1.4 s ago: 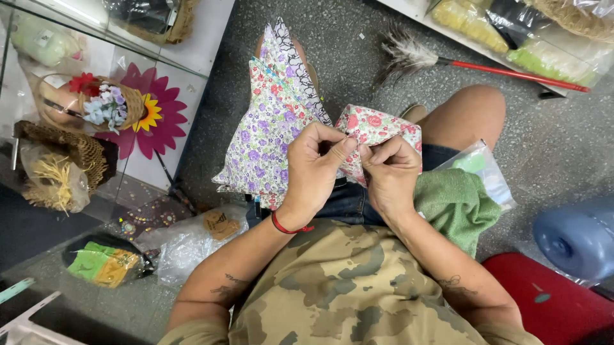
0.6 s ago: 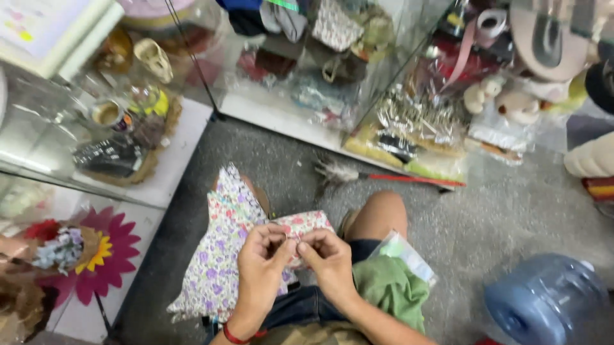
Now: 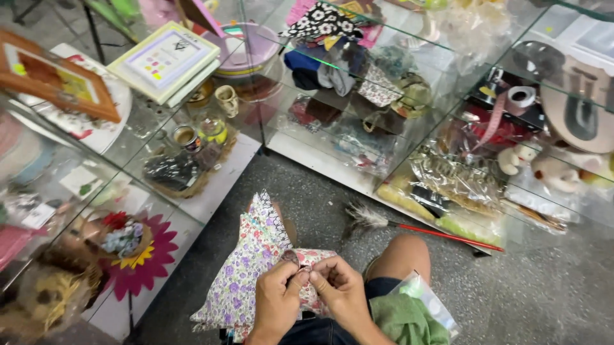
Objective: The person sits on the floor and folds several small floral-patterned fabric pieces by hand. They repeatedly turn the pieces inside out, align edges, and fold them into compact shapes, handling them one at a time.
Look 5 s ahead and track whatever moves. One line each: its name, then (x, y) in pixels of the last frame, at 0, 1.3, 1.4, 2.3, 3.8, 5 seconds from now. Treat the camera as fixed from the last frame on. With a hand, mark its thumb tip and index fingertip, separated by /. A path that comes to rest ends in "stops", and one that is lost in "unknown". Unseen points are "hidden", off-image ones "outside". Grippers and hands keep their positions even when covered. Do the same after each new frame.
red floral fabric bandana: (312, 264) (306, 236) (309, 242) (288, 265) (319, 252) (326, 258)
left hand: (305, 273)/(292, 288) (305, 265)/(315, 249) (320, 275)/(315, 253) (264, 229)/(275, 235) (322, 260)/(321, 278) (316, 258)/(315, 262)
right hand: (311, 274)/(315, 274) (316, 258)/(322, 251) (320, 256)/(324, 253) (305, 311)/(307, 312) (338, 274)/(343, 271) (338, 294)/(346, 293)

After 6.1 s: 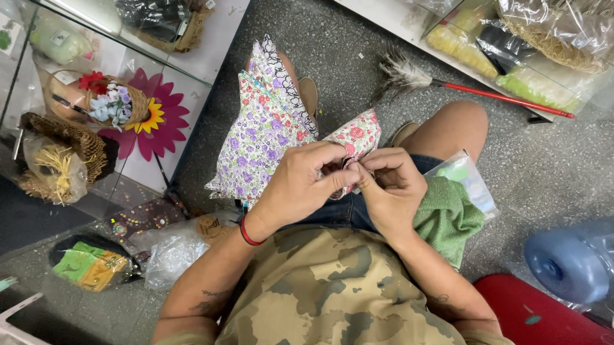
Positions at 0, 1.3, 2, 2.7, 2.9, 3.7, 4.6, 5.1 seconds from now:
red floral fabric bandana: (355, 140) (369, 143) (407, 151) (371, 165) (358, 157) (309, 138) (329, 165) (313, 187)
left hand: (357, 169)/(350, 167) (363, 161)/(345, 162) (350, 147)/(337, 131) (345, 162)/(340, 123) (327, 148)/(331, 120) (285, 174)/(292, 170) (258, 134)/(235, 116) (240, 140)/(226, 134)
right hand: (352, 164)/(369, 164) (367, 158)/(376, 148) (366, 172)/(399, 159) (323, 175)/(333, 145) (317, 183)/(321, 152) (290, 201)/(291, 174) (332, 165)/(346, 129) (318, 197)/(318, 176)

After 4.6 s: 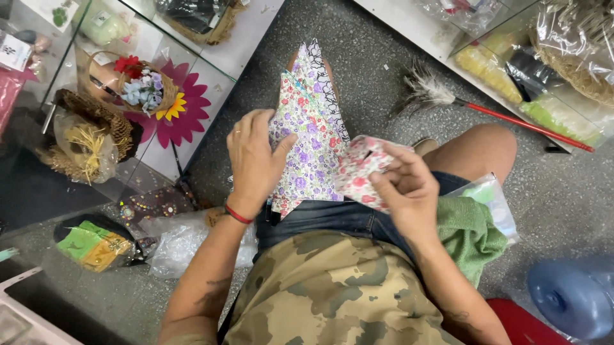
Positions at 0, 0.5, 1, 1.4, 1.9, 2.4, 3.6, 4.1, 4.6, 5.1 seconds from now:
red floral fabric bandana: (365, 172) (344, 192) (350, 173) (368, 162) (363, 145) (371, 149) (378, 165) (365, 169) (361, 172) (370, 184)
left hand: (295, 134)/(273, 113) (273, 138)/(259, 130) (284, 132)/(279, 128) (365, 196)/(351, 171) (391, 188)/(382, 184) (406, 206)/(407, 194) (279, 138)/(260, 130) (283, 140)/(266, 131) (358, 232)/(349, 131) (375, 202)/(378, 147)
right hand: (368, 173)/(385, 138) (347, 203)/(349, 182) (355, 204)/(363, 171) (365, 198)/(379, 175) (395, 171)/(399, 158) (399, 181)/(399, 148) (431, 182)/(416, 156) (414, 185)/(398, 161) (407, 183)/(392, 159) (382, 194)/(382, 168)

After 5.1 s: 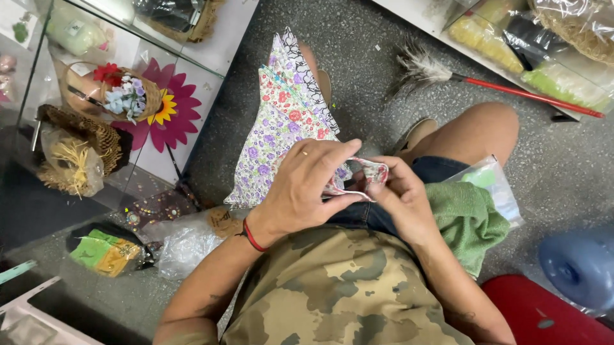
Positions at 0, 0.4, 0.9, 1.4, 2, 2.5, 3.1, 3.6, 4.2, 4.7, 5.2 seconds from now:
red floral fabric bandana: (357, 178) (348, 182) (234, 151) (223, 147) (274, 154) (298, 161) (278, 160) stops
purple floral fabric bandana: (267, 157) (267, 157) (267, 157) (277, 173) (499, 144) (417, 136) (449, 223) (419, 179) (445, 174) (454, 185) (510, 192)
left hand: (362, 197)/(359, 141) (341, 191)/(347, 161) (190, 163)/(207, 137) (173, 162)/(185, 136) (321, 172)/(329, 168) (307, 178)/(298, 138) (425, 237)/(441, 184) (363, 173)/(378, 146) (398, 201)/(393, 172) (397, 207)/(408, 176) (403, 186)/(407, 181)
right hand: (372, 187)/(371, 159) (351, 195)/(353, 157) (322, 181)/(333, 144) (322, 189)/(324, 169) (478, 176)/(498, 166) (434, 182)/(443, 175) (455, 250)/(460, 236) (444, 187)/(498, 132) (460, 174)/(469, 169) (440, 183)/(445, 172) (436, 215)/(446, 208)

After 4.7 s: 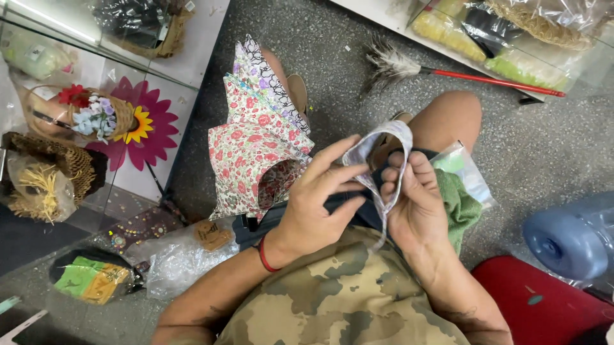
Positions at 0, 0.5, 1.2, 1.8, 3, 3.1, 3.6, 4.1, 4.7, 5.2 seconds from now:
purple floral fabric bandana: (382, 163) (408, 145) (470, 216) (475, 200) (421, 128) (419, 127) (420, 129) (412, 123) (380, 112) (370, 142)
left hand: (364, 197)/(369, 166) (369, 177)/(372, 171) (456, 245)/(428, 217) (465, 224)/(429, 218) (419, 152)/(403, 149) (425, 161)/(407, 163) (406, 151)/(393, 154) (402, 146)/(394, 127) (378, 145)/(391, 144) (406, 174)/(406, 184)
right hand: (406, 171)/(409, 160) (401, 201)/(412, 193) (539, 195)/(500, 168) (493, 165)/(518, 147) (438, 143)/(466, 128) (436, 146)/(459, 131) (434, 154)/(458, 144) (399, 157)/(431, 126) (397, 160)/(448, 101) (415, 190)/(438, 101)

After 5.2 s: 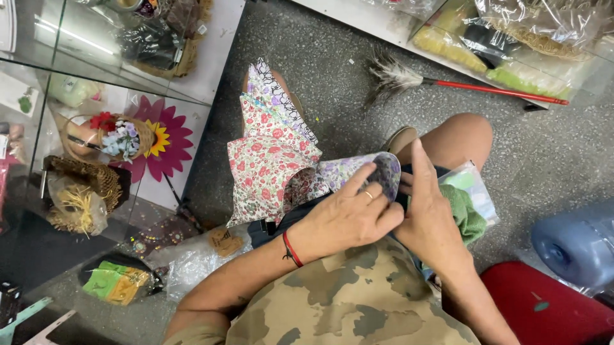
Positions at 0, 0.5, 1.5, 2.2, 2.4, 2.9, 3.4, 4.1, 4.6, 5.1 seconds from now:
purple floral fabric bandana: (357, 174) (384, 185) (387, 178) (380, 173) (379, 171) (378, 164) (390, 163) (402, 196) (403, 209) (369, 217)
left hand: (389, 201)/(388, 210) (393, 197)/(398, 163) (389, 188)/(365, 155) (382, 179)/(366, 165) (370, 170)/(362, 169) (360, 158)/(359, 152) (364, 188)/(377, 126) (400, 227)/(393, 158) (393, 224)/(402, 180) (360, 251)/(374, 171)
right hand: (401, 212)/(416, 137) (384, 211)/(397, 163) (406, 180)/(421, 169) (395, 169)/(412, 172) (394, 167)/(413, 177) (392, 162)/(402, 167) (382, 208)/(405, 136) (400, 217)/(408, 187) (387, 225)/(420, 189) (387, 234)/(408, 208)

